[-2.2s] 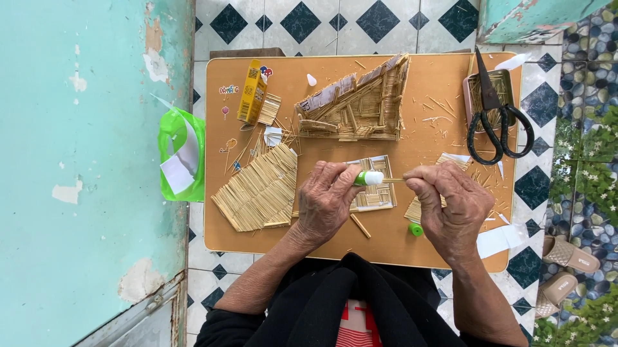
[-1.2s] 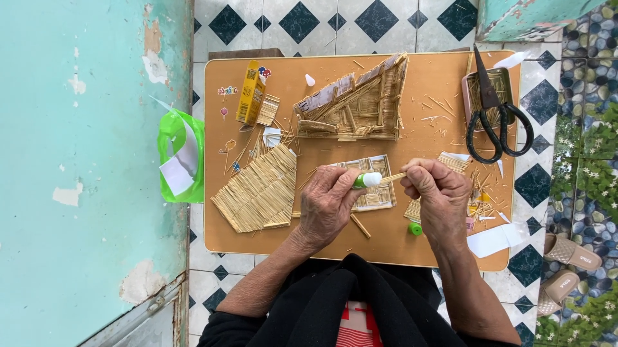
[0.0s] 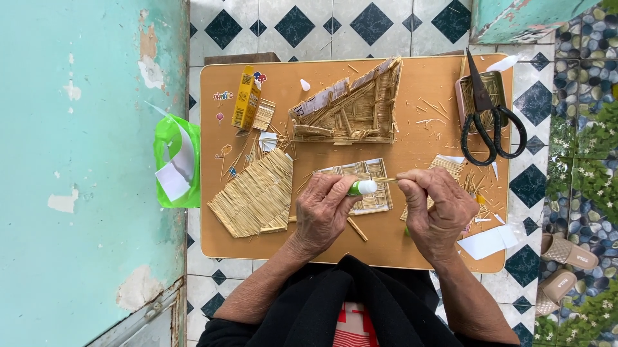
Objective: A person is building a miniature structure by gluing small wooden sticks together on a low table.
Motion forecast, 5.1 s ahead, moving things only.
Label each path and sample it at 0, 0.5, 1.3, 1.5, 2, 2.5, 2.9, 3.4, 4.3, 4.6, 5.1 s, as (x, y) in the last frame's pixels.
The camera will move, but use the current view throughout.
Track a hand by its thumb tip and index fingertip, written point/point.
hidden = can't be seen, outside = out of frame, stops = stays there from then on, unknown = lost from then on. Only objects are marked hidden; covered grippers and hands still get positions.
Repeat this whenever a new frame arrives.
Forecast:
green and white glue stick: (360, 188) (360, 185) (357, 186) (356, 187) (356, 186) (359, 188) (357, 190) (359, 183) (422, 155) hidden hidden
narrow strip of wooden sticks: (385, 179) (386, 179) (382, 181) (382, 183) (401, 189) (387, 182) (383, 183) (410, 179) (395, 95) (374, 83) (359, 82)
left hand: (363, 193)/(355, 178) (360, 189)/(352, 175) (357, 190)/(350, 175) (358, 191)/(350, 174) (357, 194)/(354, 178) (359, 198)/(356, 181) (358, 197)/(355, 180) (361, 195)/(360, 176) (424, 158)/(422, 146) (418, 161)/(421, 150) (411, 167)/(418, 151)
right hand: (402, 177)/(401, 179) (403, 174)/(402, 177) (396, 176)/(394, 179) (395, 177)/(393, 180) (421, 187)/(416, 189) (400, 174)/(397, 177) (395, 176)/(393, 179) (434, 174)/(433, 176) (410, 92)/(408, 85) (383, 85)/(381, 84) (368, 83)/(366, 81)

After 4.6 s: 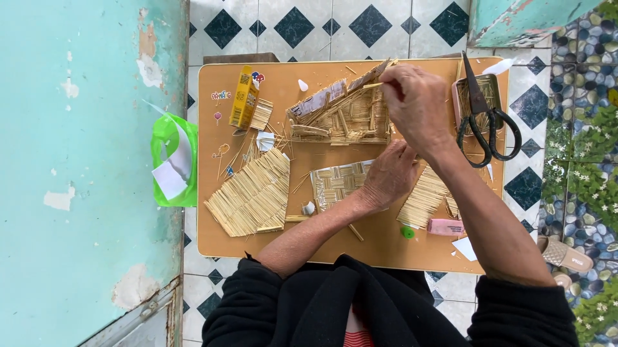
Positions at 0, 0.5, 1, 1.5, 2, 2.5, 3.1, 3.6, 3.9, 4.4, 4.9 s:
narrow strip of wooden sticks: (375, 85) (360, 83) (360, 83) (358, 80) hidden hidden hidden hidden hidden hidden (378, 82)
left hand: (418, 162)/(420, 151) (411, 168)/(418, 153) (409, 180)/(413, 166) (388, 184)/(391, 171) (335, 118)/(344, 112) (352, 73)/(357, 67) (357, 76)/(361, 81) (356, 78)/(360, 84) (356, 76)/(359, 80) (353, 77)/(358, 81) (350, 75)/(358, 79)
right hand: (384, 87)/(382, 85) (369, 84)/(367, 83) (368, 87)/(368, 85) (367, 76)/(367, 76) (364, 75)/(365, 80) (365, 72)/(369, 78) (364, 69)/(367, 68) (367, 71)/(369, 70) (371, 68)/(367, 66) (388, 63)/(388, 68) (393, 66)/(390, 63)

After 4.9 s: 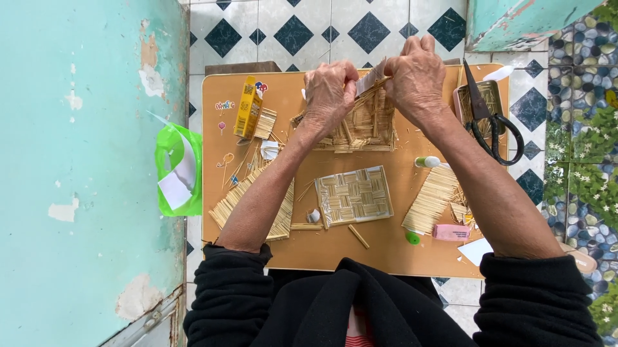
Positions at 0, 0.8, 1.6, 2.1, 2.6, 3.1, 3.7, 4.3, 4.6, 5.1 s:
left hand: (348, 80)/(355, 85) (350, 82)/(356, 84) (351, 82)/(357, 83) (350, 84)/(358, 83) (351, 82)/(355, 74) (363, 84)/(360, 60) (357, 85)/(361, 47) (358, 84)/(359, 42) (359, 81)/(360, 45) (357, 84)/(363, 46)
right hand: (389, 72)/(386, 69) (387, 77)/(392, 69) (365, 81)/(369, 83) (365, 77)/(366, 71) (360, 76)/(365, 71) (362, 78)/(364, 76) (359, 80)/(361, 75) (357, 77)/(362, 72) (360, 70)/(362, 72) (360, 79)/(361, 76)

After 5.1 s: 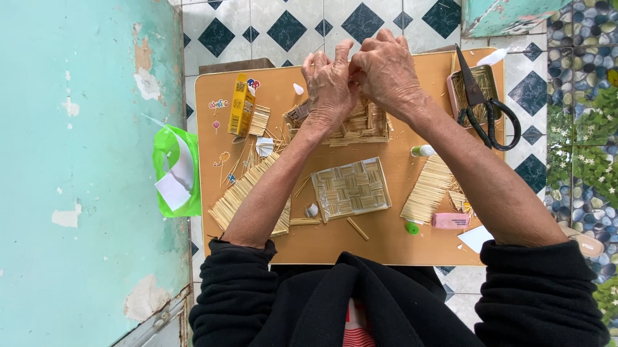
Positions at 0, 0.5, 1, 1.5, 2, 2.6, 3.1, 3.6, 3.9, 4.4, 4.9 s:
left hand: (349, 80)/(352, 41) (345, 78)/(351, 42) (348, 80)/(351, 45) (348, 78)/(354, 46) (353, 79)/(352, 45) (352, 81)/(353, 47) (355, 77)/(354, 50) (334, 83)/(343, 49) (313, 98)/(318, 82) (287, 162)/(289, 152) (286, 171)/(285, 161)
right hand: (352, 74)/(352, 71) (354, 64)/(354, 64) (352, 73)/(353, 70) (354, 65)/(354, 68) (351, 73)/(351, 72) (350, 70)/(350, 72) (353, 73)/(355, 71) (352, 70)/(352, 71) (347, 68)/(348, 67) stops

